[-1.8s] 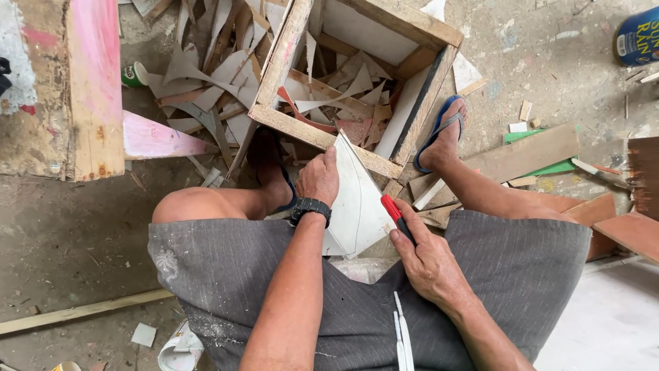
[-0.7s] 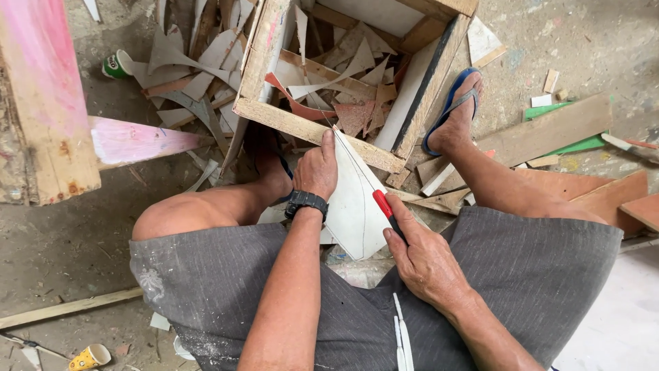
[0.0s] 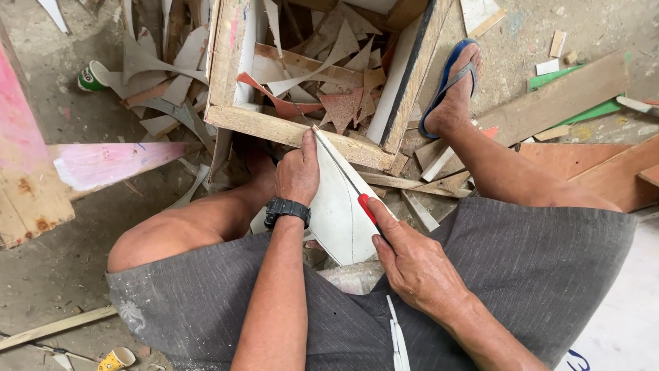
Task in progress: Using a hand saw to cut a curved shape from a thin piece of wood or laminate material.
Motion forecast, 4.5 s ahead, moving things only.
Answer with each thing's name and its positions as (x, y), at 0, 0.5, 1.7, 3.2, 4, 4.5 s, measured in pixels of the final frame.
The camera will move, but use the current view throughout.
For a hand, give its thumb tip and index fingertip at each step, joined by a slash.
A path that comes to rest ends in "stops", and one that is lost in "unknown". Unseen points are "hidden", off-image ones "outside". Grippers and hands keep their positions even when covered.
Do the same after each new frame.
small hand saw with red and black handle: (366, 203) (366, 201) (345, 180) (334, 162) (344, 175) (339, 165)
left hand: (306, 131)/(315, 175) (307, 130)/(313, 175) (308, 133)/(318, 165) (305, 131)/(317, 161) stops
right hand: (377, 242)/(369, 196) (377, 239)/(368, 194) (357, 213)/(346, 174) (344, 191)/(336, 154) (356, 209)/(345, 167) (353, 193)/(342, 156)

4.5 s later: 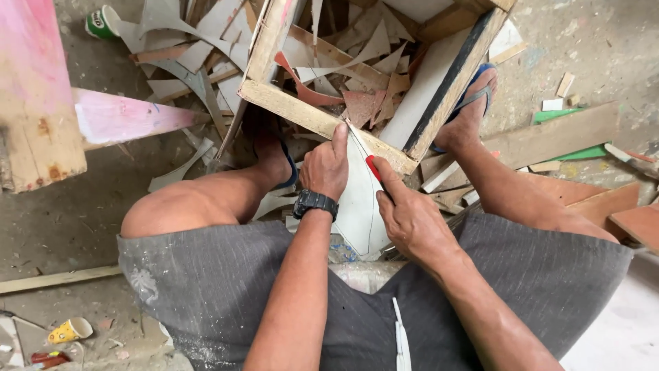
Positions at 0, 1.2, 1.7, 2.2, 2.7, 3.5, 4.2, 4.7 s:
small hand saw with red and black handle: (372, 165) (354, 153) (389, 195) (378, 181) (360, 160) (387, 193) (369, 163) (366, 165)
thin white panel with drawn curve: (361, 193) (354, 184) (359, 185) (359, 185) (356, 183) (364, 185) (358, 179) (358, 176)
left hand: (342, 124)/(342, 155) (328, 129)/(334, 150) (328, 134)/(334, 154) (330, 133)/(334, 155) (330, 127)/(336, 150) (332, 133)/(339, 150) (322, 127)/(324, 147) (329, 122)/(323, 144)
right hand: (382, 195)/(375, 156) (366, 186)/(359, 146) (402, 232)/(390, 188) (390, 217)/(378, 176) (372, 195)/(365, 154) (398, 229)/(387, 186) (382, 195)/(372, 153) (379, 197)/(369, 156)

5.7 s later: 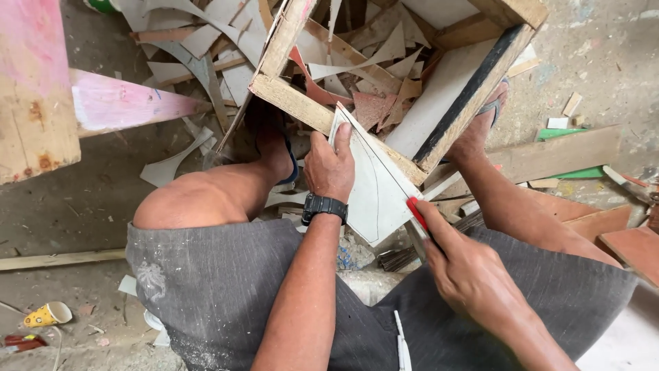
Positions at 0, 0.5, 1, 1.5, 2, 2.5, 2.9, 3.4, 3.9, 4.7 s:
small hand saw with red and black handle: (414, 206) (420, 216) (385, 174) (410, 206) (416, 216) (391, 185) (385, 176) (419, 220) (417, 218) (377, 159)
left hand: (344, 124)/(331, 143) (344, 124)/(333, 139) (345, 124)/(331, 141) (344, 124)/(332, 144) (347, 124)/(334, 137) (345, 125)/(331, 143) (345, 124)/(331, 143) (344, 124)/(332, 142) (343, 123)/(332, 144) (328, 120)/(303, 117)
right hand: (426, 243)/(414, 201) (435, 258)/(424, 211) (396, 210)/(386, 166) (421, 241)/(410, 201) (427, 260)/(419, 209) (402, 222)/(389, 181) (393, 208)/(386, 168) (431, 259)/(419, 216) (429, 258)/(420, 211) (388, 191)/(381, 151)

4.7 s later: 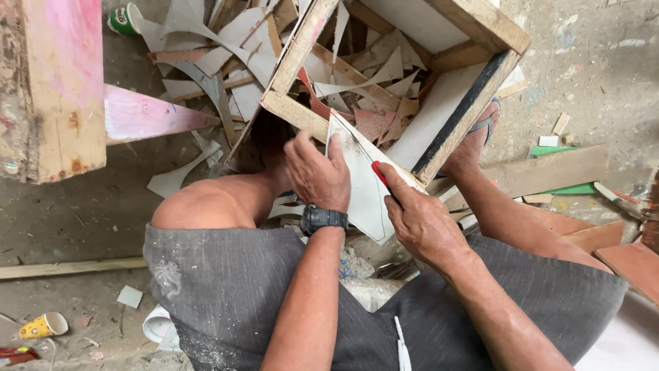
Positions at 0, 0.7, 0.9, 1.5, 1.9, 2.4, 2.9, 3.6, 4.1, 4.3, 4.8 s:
small hand saw with red and black handle: (378, 170) (376, 174) (378, 177) (383, 174) (380, 177) (386, 188) (414, 223) (402, 212) (414, 225) (405, 214) (426, 240)
left hand: (332, 134)/(309, 131) (351, 110)/(337, 106) (353, 111)/(331, 93) (354, 90)/(337, 112) stops
right hand: (388, 200)/(381, 163) (385, 205)/(384, 168) (388, 208)/(387, 170) (392, 203)/(391, 166) (388, 209)/(385, 174) (395, 220)/(386, 182) (425, 260)/(418, 221) (411, 245)/(404, 205) (427, 262)/(419, 218) (414, 245)/(405, 210) (442, 279)/(434, 238)

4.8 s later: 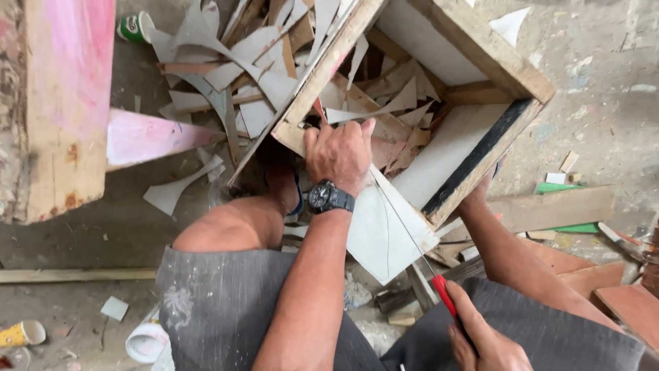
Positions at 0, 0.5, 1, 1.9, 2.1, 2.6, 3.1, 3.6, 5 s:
small hand saw with red and black handle: (440, 284) (400, 223) (397, 217) (409, 230) (432, 272) (397, 221) (406, 241) (396, 224) (395, 224)
left hand: (372, 119)/(354, 144) (372, 119)/(353, 143) (380, 121)/(357, 132) (390, 128)/(367, 144) (387, 127)/(365, 147) (385, 128)/(363, 149) stops
right hand: (455, 329)/(448, 283) (408, 263)/(404, 218) (405, 253)/(402, 212) (418, 271)/(412, 227) (450, 323)/(436, 269) (405, 258)/(402, 214) (411, 277)/(404, 235) (402, 262)/(401, 220) (404, 261)/(402, 220)

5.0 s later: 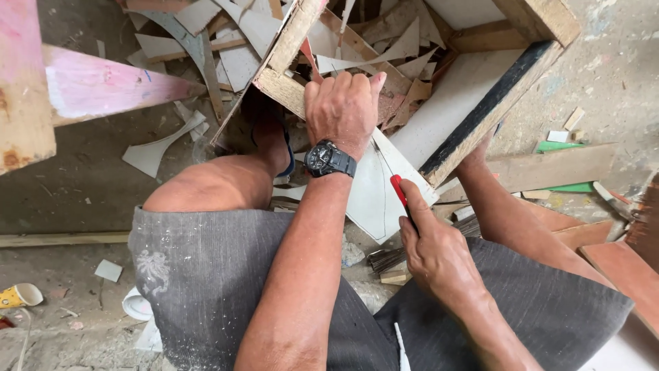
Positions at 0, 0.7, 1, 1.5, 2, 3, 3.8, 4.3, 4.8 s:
small hand saw with red and black handle: (396, 184) (402, 195) (416, 216) (397, 189) (431, 242) (408, 186) (437, 232) (429, 222) (401, 189)
left hand: (384, 75)/(359, 103) (382, 76)/(358, 103) (382, 75)/(358, 103) (382, 75)/(357, 102) (382, 74)/(358, 101) (401, 91)/(370, 107) (400, 92)/(369, 111) (395, 91)/(368, 109) (395, 92)/(366, 111)
right hand: (405, 223)/(403, 181) (407, 231)/(403, 189) (423, 258)/(415, 212) (404, 227)/(402, 182) (437, 281)/(429, 238) (417, 224)/(413, 179) (450, 275)/(438, 227) (443, 268)/(430, 217) (408, 227)/(404, 181)

